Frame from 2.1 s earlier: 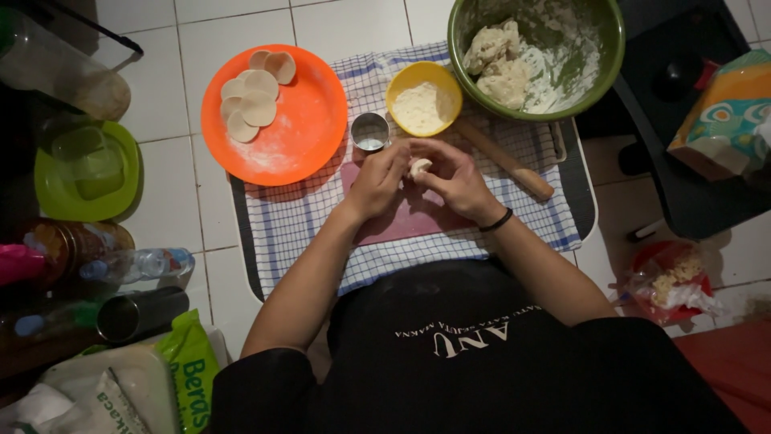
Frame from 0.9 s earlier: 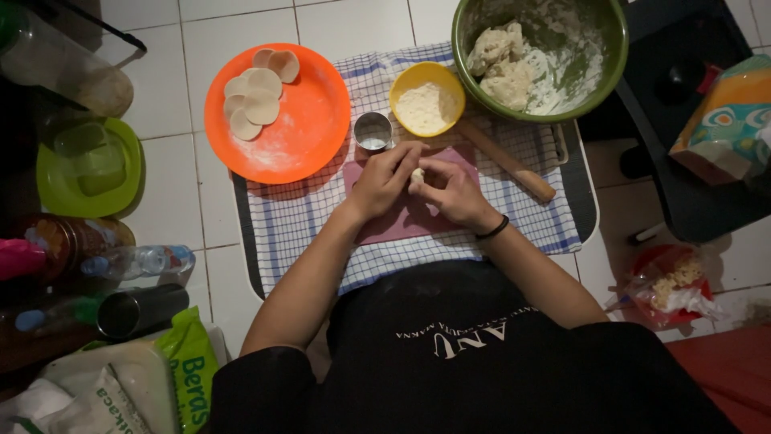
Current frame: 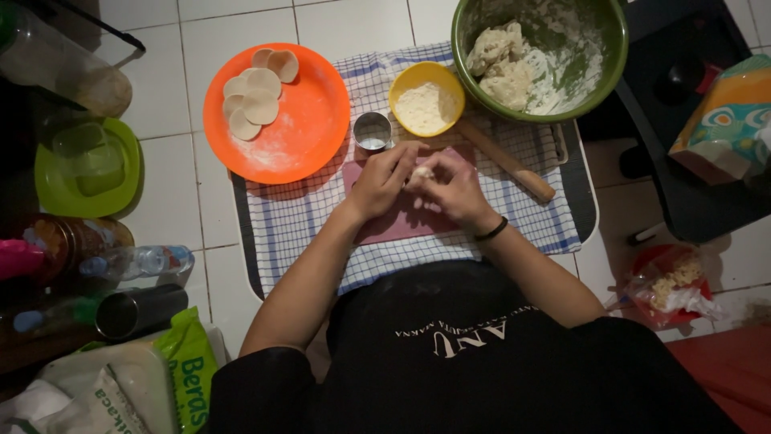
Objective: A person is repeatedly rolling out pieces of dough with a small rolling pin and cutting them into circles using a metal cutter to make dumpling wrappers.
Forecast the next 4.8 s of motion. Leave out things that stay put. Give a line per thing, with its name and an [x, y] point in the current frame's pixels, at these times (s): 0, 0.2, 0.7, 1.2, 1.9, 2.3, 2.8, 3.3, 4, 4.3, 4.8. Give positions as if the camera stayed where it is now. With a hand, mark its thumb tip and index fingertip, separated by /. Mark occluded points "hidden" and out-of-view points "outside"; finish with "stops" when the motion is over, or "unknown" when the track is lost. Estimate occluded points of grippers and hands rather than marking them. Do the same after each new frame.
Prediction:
right hand: [411, 178]/[414, 172] [409, 173]/[407, 157] [410, 176]/[410, 160] [409, 176]/[405, 175] [408, 175]/[397, 161] [414, 176]/[407, 179] [414, 169]/[403, 161] [419, 162]/[405, 157] [413, 176]/[399, 159] [412, 184]/[401, 166] [414, 173]/[407, 180]

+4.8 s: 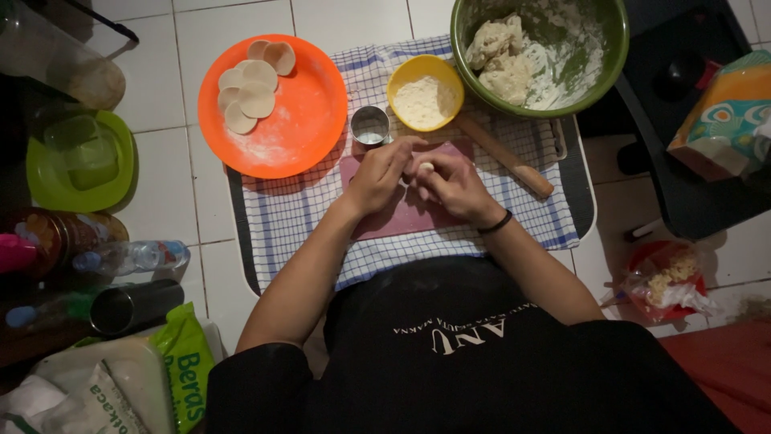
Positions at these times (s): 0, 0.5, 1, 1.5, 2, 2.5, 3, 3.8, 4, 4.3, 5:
left hand: [407, 144]/[427, 142] [406, 144]/[425, 141] [407, 145]/[429, 141] [406, 144]/[428, 141] [407, 146]/[427, 141] [407, 145]/[428, 140] [408, 148]/[427, 146] [410, 146]/[424, 154] [408, 146]/[425, 149] [410, 143]/[422, 161] [408, 146]/[428, 142]
right hand: [414, 168]/[406, 175] [418, 170]/[408, 153] [415, 172]/[407, 166] [405, 178]/[406, 163] [400, 186]/[402, 167] [409, 179]/[400, 168] [421, 165]/[403, 170] [420, 163]/[416, 136] [417, 171]/[408, 152] [424, 159]/[422, 130] [427, 163]/[427, 129]

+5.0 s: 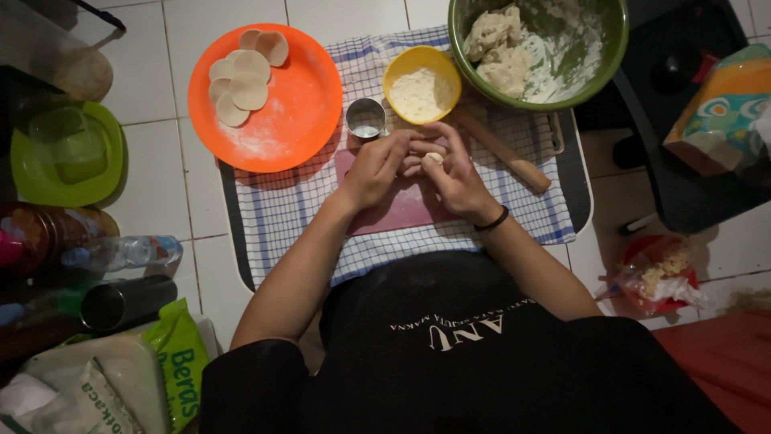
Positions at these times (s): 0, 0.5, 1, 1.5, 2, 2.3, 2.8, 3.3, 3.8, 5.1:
small piece of dough: [434, 158] [435, 152] [430, 158] [427, 164] [418, 160] [416, 159] [423, 160] [420, 149] stops
right hand: [426, 157]/[426, 122] [424, 155]/[422, 131] [415, 160]/[415, 130] [412, 165]/[412, 156] [400, 165]/[404, 136] [404, 166]/[403, 149] [411, 162]/[405, 159] [405, 168]/[408, 129] [407, 168]/[410, 138] [419, 154]/[412, 139]

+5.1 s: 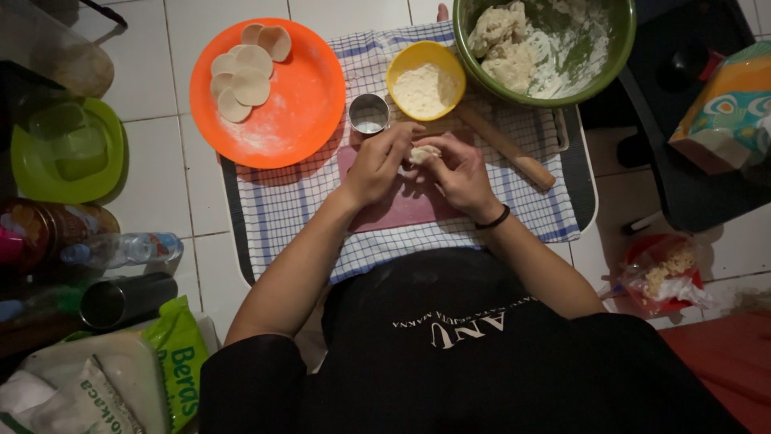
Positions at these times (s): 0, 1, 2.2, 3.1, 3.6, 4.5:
right hand: [423, 152]/[415, 137] [434, 137]/[419, 131] [417, 149]/[410, 129] [417, 153]/[412, 127] [420, 153]/[413, 153] [427, 144]/[423, 120]

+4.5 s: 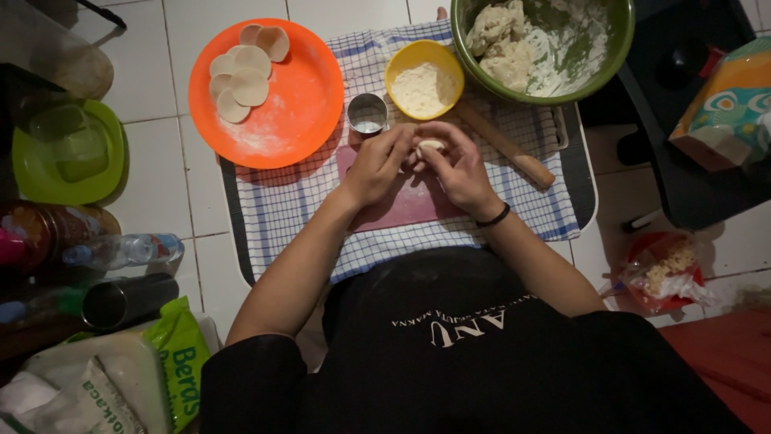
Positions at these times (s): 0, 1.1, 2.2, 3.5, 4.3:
right hand: [426, 144]/[423, 120] [424, 146]/[412, 141] [423, 144]/[402, 125] [438, 130]/[422, 133] [438, 137]/[427, 135]

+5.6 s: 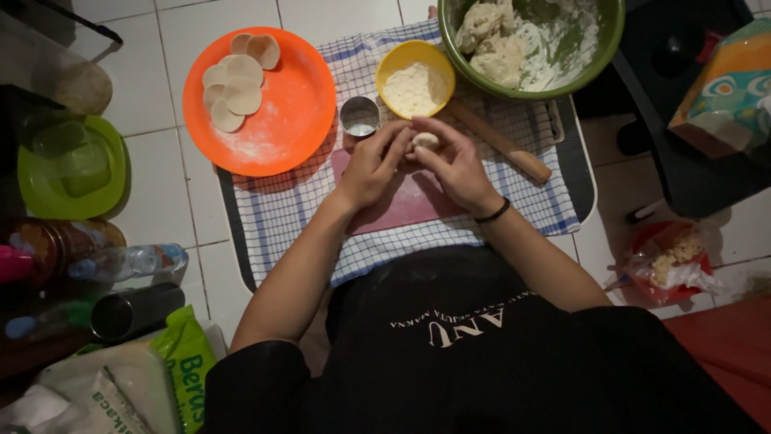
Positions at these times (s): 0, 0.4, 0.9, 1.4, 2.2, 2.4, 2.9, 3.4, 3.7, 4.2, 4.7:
small piece of dough: [425, 141] [416, 154] [420, 163] [415, 157] [422, 148] [404, 159] [401, 163] hidden hidden hidden hidden
left hand: [408, 135]/[420, 125] [408, 136]/[418, 123] [402, 132]/[413, 147] [401, 133]/[418, 130] [400, 135]/[418, 131] [397, 131]/[413, 125] [380, 131]/[411, 126] [412, 146]/[416, 132] [413, 150]/[415, 136] [408, 148]/[415, 136] [410, 154]/[415, 120]
right hand: [415, 148]/[414, 114] [426, 138]/[413, 110] [424, 147]/[408, 120] [420, 148]/[402, 152] [420, 147]/[407, 145] [415, 150]/[394, 145] [397, 179]/[378, 167] [384, 138]/[386, 154] [390, 138]/[398, 155] [390, 153]/[407, 169] [389, 135]/[409, 164]

